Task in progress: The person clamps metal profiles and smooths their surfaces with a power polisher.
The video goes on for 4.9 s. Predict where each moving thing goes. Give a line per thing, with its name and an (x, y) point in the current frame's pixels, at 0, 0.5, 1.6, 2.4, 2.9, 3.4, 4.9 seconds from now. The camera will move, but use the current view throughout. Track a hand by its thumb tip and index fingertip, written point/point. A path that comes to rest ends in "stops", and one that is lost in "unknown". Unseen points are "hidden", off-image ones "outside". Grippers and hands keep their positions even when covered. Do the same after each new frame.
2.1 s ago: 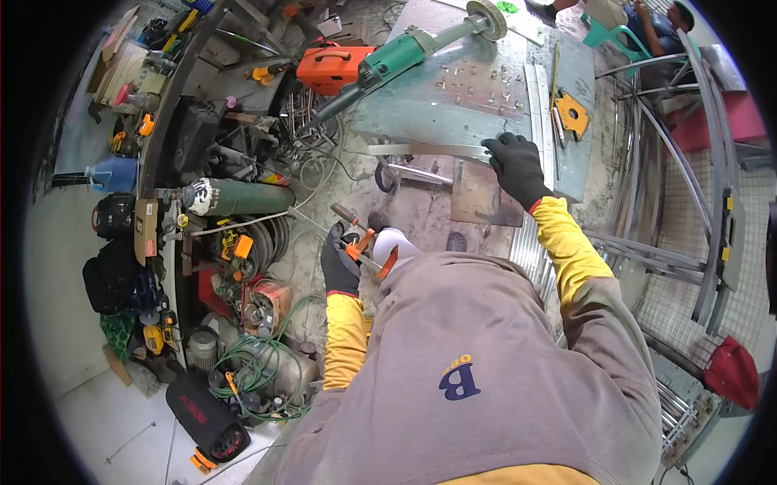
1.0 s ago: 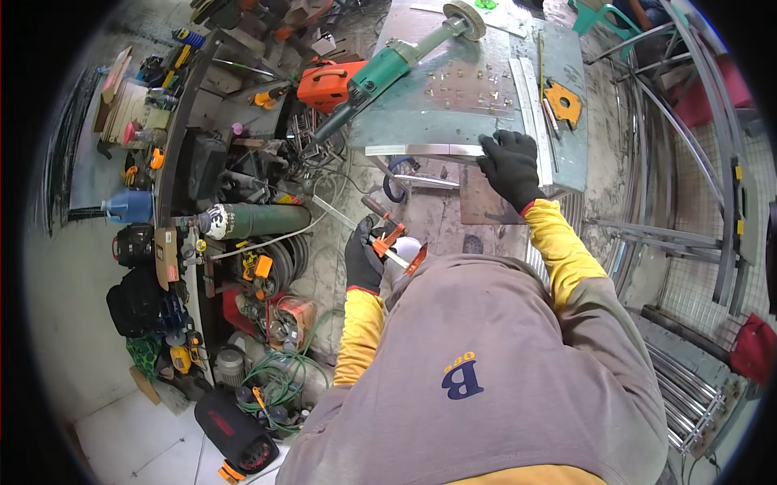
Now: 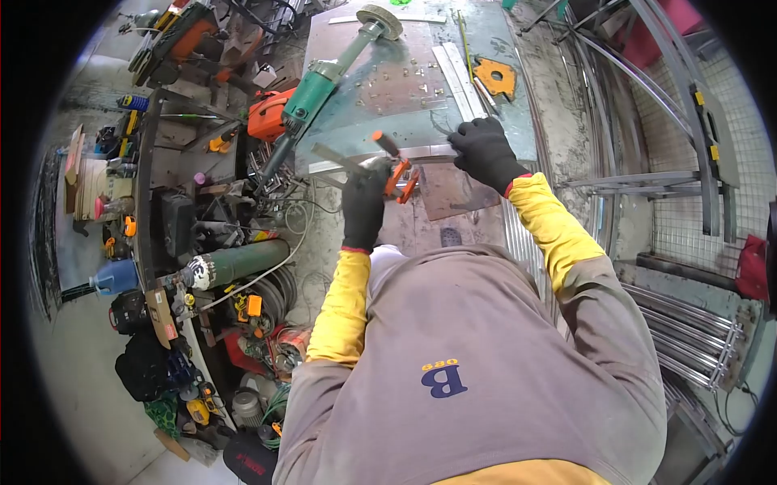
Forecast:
orange bar clamp: (395, 176) (435, 150) (437, 152) (437, 156) (435, 157) (439, 148) (434, 157)
left hand: (383, 176)/(386, 165) (431, 146)/(429, 143) (438, 164)/(438, 154) (437, 160)/(433, 156) (438, 159)/(433, 154) (441, 163)/(440, 152) (437, 158)/(431, 152)
right hand: (461, 158)/(456, 142) (460, 154)/(461, 153) (456, 158)/(458, 152) (446, 165)/(439, 160) (432, 176)/(429, 172) (453, 130)/(458, 119) (446, 167)/(438, 158)

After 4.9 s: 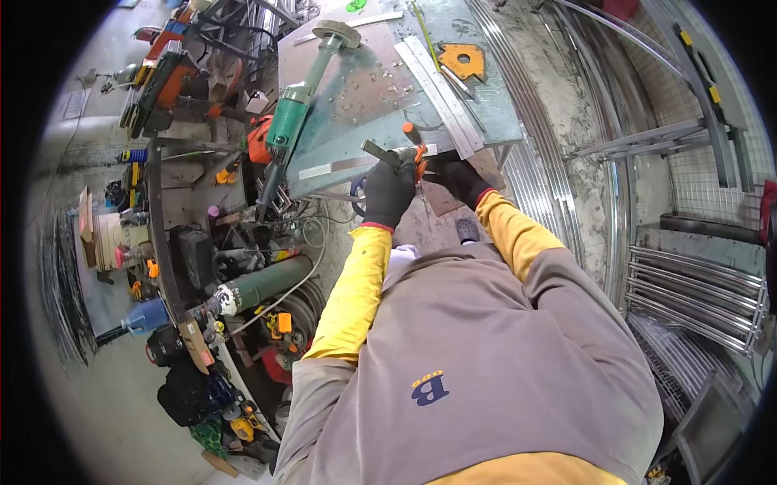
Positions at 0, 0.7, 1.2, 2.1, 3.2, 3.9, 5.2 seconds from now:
left hand: (413, 158)/(407, 153) (414, 163)/(411, 157) (415, 170)/(408, 162) (365, 173)/(357, 155) (366, 172)/(361, 157) (365, 169)/(357, 158) (423, 148)/(407, 129)
right hand: (432, 163)/(423, 155) (422, 168)/(418, 160) (422, 164)/(414, 160) (415, 180)/(422, 149) (430, 155)/(419, 150) (431, 151)/(418, 150) (422, 166)/(419, 147)

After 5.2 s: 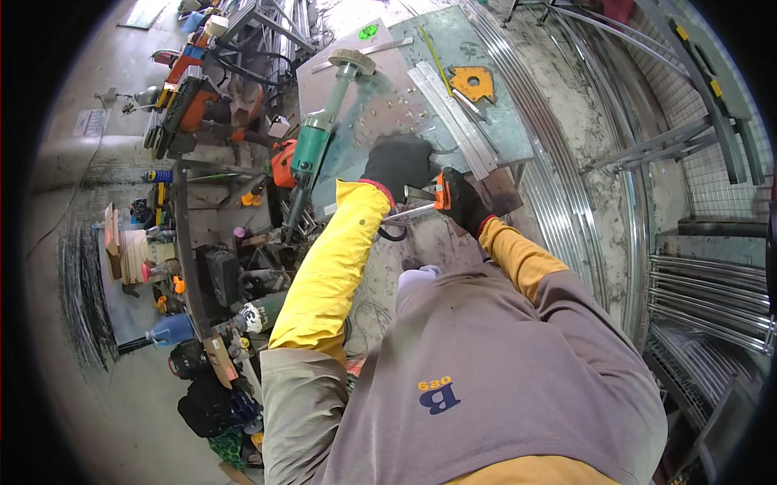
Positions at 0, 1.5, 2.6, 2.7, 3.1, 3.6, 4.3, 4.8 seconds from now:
orange bar clamp: (439, 192) (431, 179) (452, 182) (446, 196) (448, 174) (449, 180) (446, 193) (435, 190)
left hand: (440, 171)/(424, 154) (434, 150)/(443, 136) (448, 167)/(458, 157) (450, 173)/(455, 159) (440, 156)/(448, 145) (446, 163)/(449, 160) (406, 211)/(401, 194) (300, 208)/(281, 191)
right hand: (440, 188)/(437, 170) (434, 184)/(431, 162) (452, 191)/(448, 184) (460, 197)/(456, 190) (457, 199)/(451, 193) (465, 198)/(456, 193) (470, 188)/(455, 185) (429, 242)/(432, 239)

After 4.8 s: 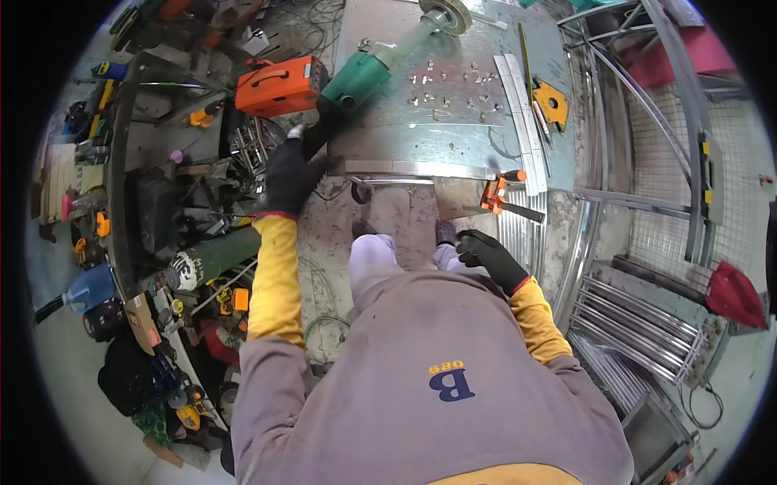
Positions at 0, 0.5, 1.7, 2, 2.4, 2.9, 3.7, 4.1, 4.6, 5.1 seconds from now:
green power polisher: (362, 76) (366, 76) (388, 298) (405, 326) (415, 301) (428, 286) (364, 282) (406, 288) (352, 284) (408, 287)
left hand: (321, 155)/(302, 124) (316, 159)/(309, 145) (384, 369)/(363, 354) (403, 384)/(388, 371) (415, 363)/(400, 365) (433, 349)/(413, 352) (384, 348)/(371, 348) (411, 354)/(397, 357) (375, 348)/(363, 348) (409, 353)/(396, 354)
right hand: (470, 240)/(463, 234) (575, 240)/(516, 196) (378, 271)/(377, 265) (402, 269)/(402, 272) (408, 230)/(408, 233) (420, 219)/(421, 223) (339, 214)/(340, 216) (396, 223)/(398, 224) (326, 218)/(329, 222) (399, 221)/(402, 221)

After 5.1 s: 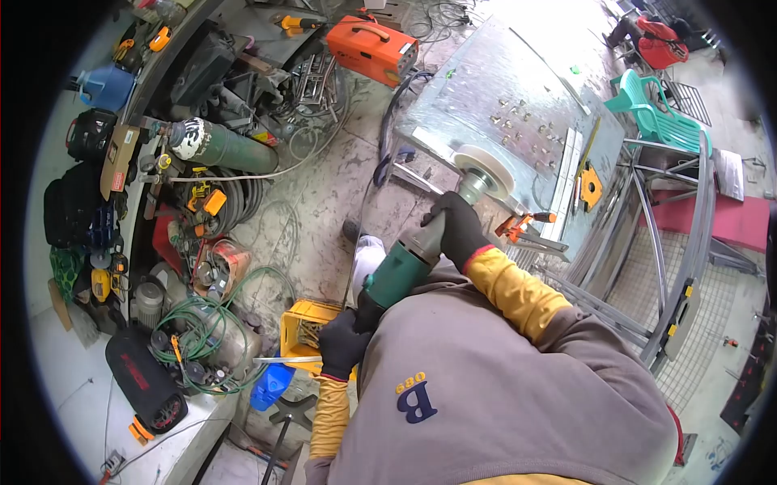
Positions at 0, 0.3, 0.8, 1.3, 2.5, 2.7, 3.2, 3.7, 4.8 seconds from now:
green power polisher: (408, 261) (390, 250) (357, 228) (396, 256) (397, 255) (411, 259) (358, 215) (404, 254) (405, 251)
left hand: (371, 326)/(357, 322) (362, 320)/(348, 315) (334, 301)/(322, 298) (365, 322)/(346, 317) (362, 321)/(346, 315) (374, 325)/(356, 318) (332, 298)/(320, 292) (370, 324)/(354, 317) (373, 321)/(360, 314)
right hand: (437, 198)/(439, 201) (414, 181)/(413, 186) (374, 155)/(376, 159) (425, 187)/(424, 192) (429, 190)/(428, 193) (446, 196)/(442, 199) (376, 146)/(377, 148) (436, 189)/(435, 194) (432, 192)/(431, 192)

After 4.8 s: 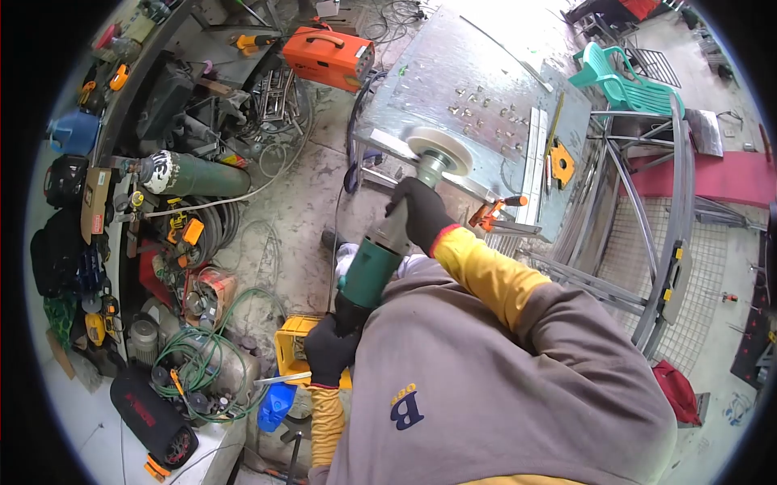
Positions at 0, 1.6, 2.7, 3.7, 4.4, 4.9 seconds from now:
green power polisher: (378, 256) (369, 261) (365, 256) (385, 261) (403, 267) (374, 262)
left hand: (356, 330)/(342, 324) (356, 333)/(343, 330) (351, 330)/(337, 325) (367, 335)/(352, 330) (382, 341)/(367, 337) (363, 338)/(349, 334)
right hand: (396, 192)/(396, 193) (379, 188)/(381, 193) (375, 189)/(375, 191) (401, 194)/(400, 196) (419, 203)/(419, 204) (384, 186)/(385, 192)

